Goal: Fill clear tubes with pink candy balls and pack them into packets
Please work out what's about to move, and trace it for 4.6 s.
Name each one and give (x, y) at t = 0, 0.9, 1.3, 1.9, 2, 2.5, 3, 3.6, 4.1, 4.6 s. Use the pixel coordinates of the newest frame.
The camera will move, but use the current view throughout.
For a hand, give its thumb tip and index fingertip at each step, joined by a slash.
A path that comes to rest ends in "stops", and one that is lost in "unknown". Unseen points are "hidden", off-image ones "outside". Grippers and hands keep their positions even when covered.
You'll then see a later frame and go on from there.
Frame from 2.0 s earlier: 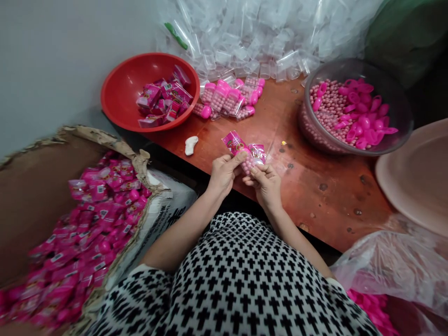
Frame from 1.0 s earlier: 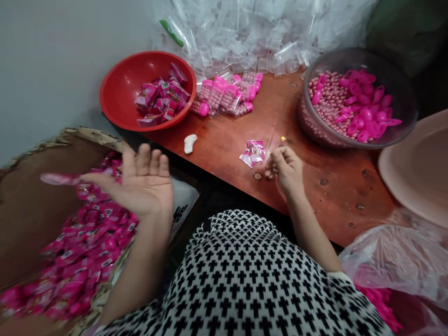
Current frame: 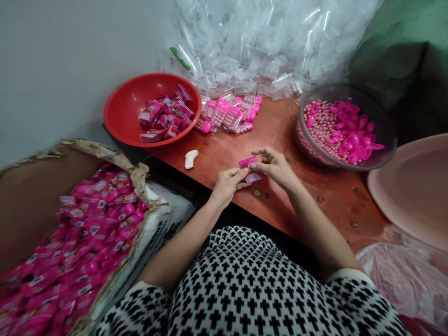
pink printed packet: (249, 165) (216, 163) (216, 162) (230, 162) (232, 161) (240, 153) (244, 153) (247, 156) (250, 157) (251, 161)
pink-capped candy tube: (244, 128) (261, 138) (250, 159) (244, 177) (246, 176) (248, 171) (250, 172) (251, 177) (254, 175) (254, 179)
left hand: (251, 168)/(251, 170) (222, 159)/(217, 167) (215, 155)/(216, 160) (232, 154)/(232, 162) (237, 155)/(234, 162) (250, 160)/(244, 169) (256, 163)/(248, 169) (257, 167)/(253, 170) (259, 164)/(254, 173) (262, 170)/(254, 178)
right hand: (249, 164)/(253, 154) (262, 135)/(270, 135) (249, 159)/(255, 161) (244, 180)/(250, 179) (244, 180)/(250, 179) (247, 177)/(251, 178) (247, 178)/(253, 178) (249, 180)/(254, 181) (254, 177)/(258, 181) (255, 180)/(257, 184)

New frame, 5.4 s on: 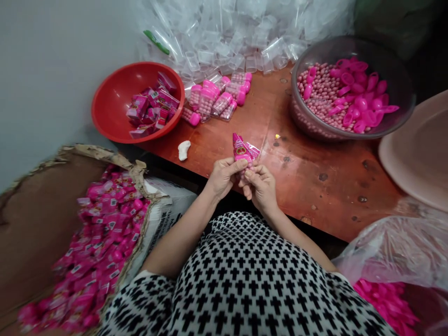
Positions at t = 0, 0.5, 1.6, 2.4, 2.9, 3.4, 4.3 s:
pink printed packet: (242, 148) (235, 146) (232, 150) (241, 152) (245, 158) (236, 151) (245, 150)
pink-capped candy tube: (244, 168) (245, 167) (244, 171) (258, 166) (264, 160) (270, 166) (275, 173)
left hand: (253, 161)/(250, 167) (248, 149)/(239, 161) (245, 146)/(237, 160) (256, 153)/(248, 169) (260, 151)/(257, 160) (251, 153)/(245, 152) (252, 147)/(246, 155)
right hand: (246, 169)/(251, 174) (244, 170)/(251, 174) (247, 177)/(254, 177) (249, 172)/(256, 154) (259, 161)/(254, 153) (268, 158)/(267, 167) (274, 158)/(277, 154)

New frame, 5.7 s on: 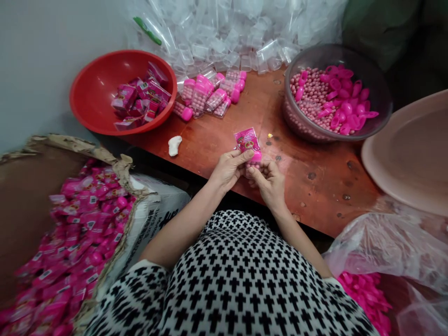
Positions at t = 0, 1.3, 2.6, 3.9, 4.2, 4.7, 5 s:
pink printed packet: (247, 143) (249, 144) (240, 148) (244, 153) (234, 156) hidden hidden
pink-capped candy tube: (257, 163) (253, 162) (246, 167) (247, 164) (238, 165) hidden hidden
left hand: (259, 150)/(251, 158) (262, 154)/(255, 161) (250, 153)/(249, 160) (253, 162)/(252, 168) (246, 165)/(245, 171) (171, 151)/(173, 141) (241, 157)/(244, 151)
right hand: (249, 168)/(254, 167) (250, 167)/(255, 169) (250, 171)/(255, 170) (252, 168)/(256, 168) (244, 169)/(249, 169) (264, 152)/(267, 156) (262, 156)/(264, 160)

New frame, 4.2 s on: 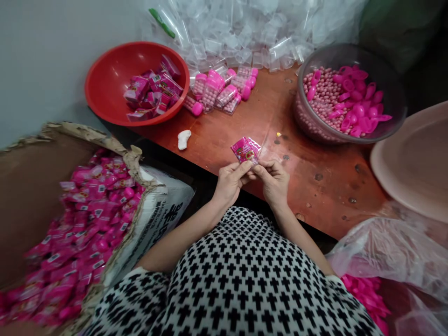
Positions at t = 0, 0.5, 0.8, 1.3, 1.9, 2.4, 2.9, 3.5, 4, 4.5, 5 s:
pink printed packet: hidden (249, 149) (249, 149) (251, 150) (246, 148) (233, 141) (208, 134) (216, 133) (214, 138) (224, 134) (225, 124)
pink-capped candy tube: (227, 95) (227, 95) (227, 95) (227, 95) (227, 95) (227, 95) (229, 93) (263, 119) (265, 118) (245, 150) (244, 148)
pink-capped candy tube: (233, 103) (233, 103) (233, 103) (233, 103) (233, 103) (233, 103) (225, 103) (246, 118) stops
left hand: (256, 162)/(254, 167) (184, 143)/(185, 134) (248, 155)/(251, 149) (249, 153)/(252, 151) (248, 154)/(252, 149) (239, 146)/(243, 151) (221, 138)/(223, 149) (227, 140)/(226, 145) (220, 137)/(217, 140) (227, 132)/(226, 135) (239, 131)/(235, 136)
right hand: (254, 166)/(258, 166) (274, 150)/(276, 154) (272, 154)/(273, 158) (261, 154)/(262, 156) (258, 152)/(260, 152) (237, 145)/(242, 135) (218, 96)/(224, 86) (264, 112)/(267, 113) (260, 122)/(264, 126) (239, 151)/(243, 155) (239, 153)/(243, 154)

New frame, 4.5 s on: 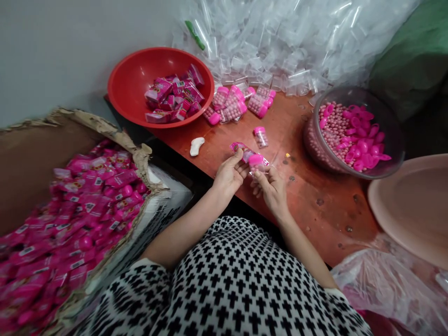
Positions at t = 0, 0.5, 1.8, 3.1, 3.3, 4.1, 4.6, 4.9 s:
pink printed packet: (243, 151) (248, 144) (268, 149) (237, 158) (119, 155) hidden hidden hidden
pink-capped candy tube: (258, 168) (256, 165) (261, 164) (228, 153) (112, 152) hidden hidden hidden
pink printed packet: hidden hidden hidden (270, 169) (270, 169) (269, 161) (249, 168) (235, 163)
left hand: (243, 148)/(242, 151) (257, 150)/(251, 153) (274, 163)/(264, 170) (221, 159)/(229, 165) (134, 158)/(166, 138) (259, 169)/(260, 159) (253, 167)/(248, 173) (241, 156)/(235, 163)
right hand: (254, 169)/(254, 172) (254, 171)/(255, 171) (262, 170)/(260, 174) (256, 171)/(258, 167) (289, 165)/(287, 167) (266, 161)/(270, 155) (258, 144)/(263, 143) (256, 142)/(266, 139)

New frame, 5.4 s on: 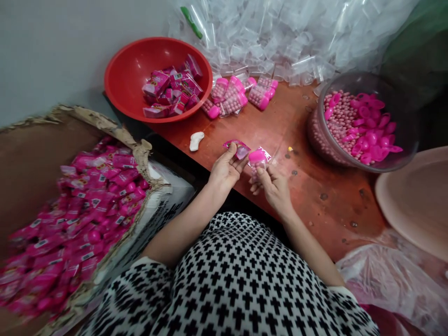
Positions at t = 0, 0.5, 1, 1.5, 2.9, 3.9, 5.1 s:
pink-capped candy tube: (258, 165) (262, 167) (261, 168) (260, 171) (262, 173) stops
pink printed packet: (237, 147) (256, 146) (259, 145) (261, 148) (265, 151) (272, 155) (266, 156)
left hand: (237, 142)/(236, 146) (262, 146)/(255, 154) (268, 154)/(256, 164) (268, 157)/(257, 165) (270, 163)/(259, 166) (280, 171)/(263, 172) (268, 163)/(258, 173)
right hand: (258, 167)/(255, 173) (259, 169)/(256, 176) (260, 168)/(254, 174) (261, 168)/(252, 172) (259, 173)/(251, 177) (264, 174)/(254, 181) (266, 177)/(257, 177)

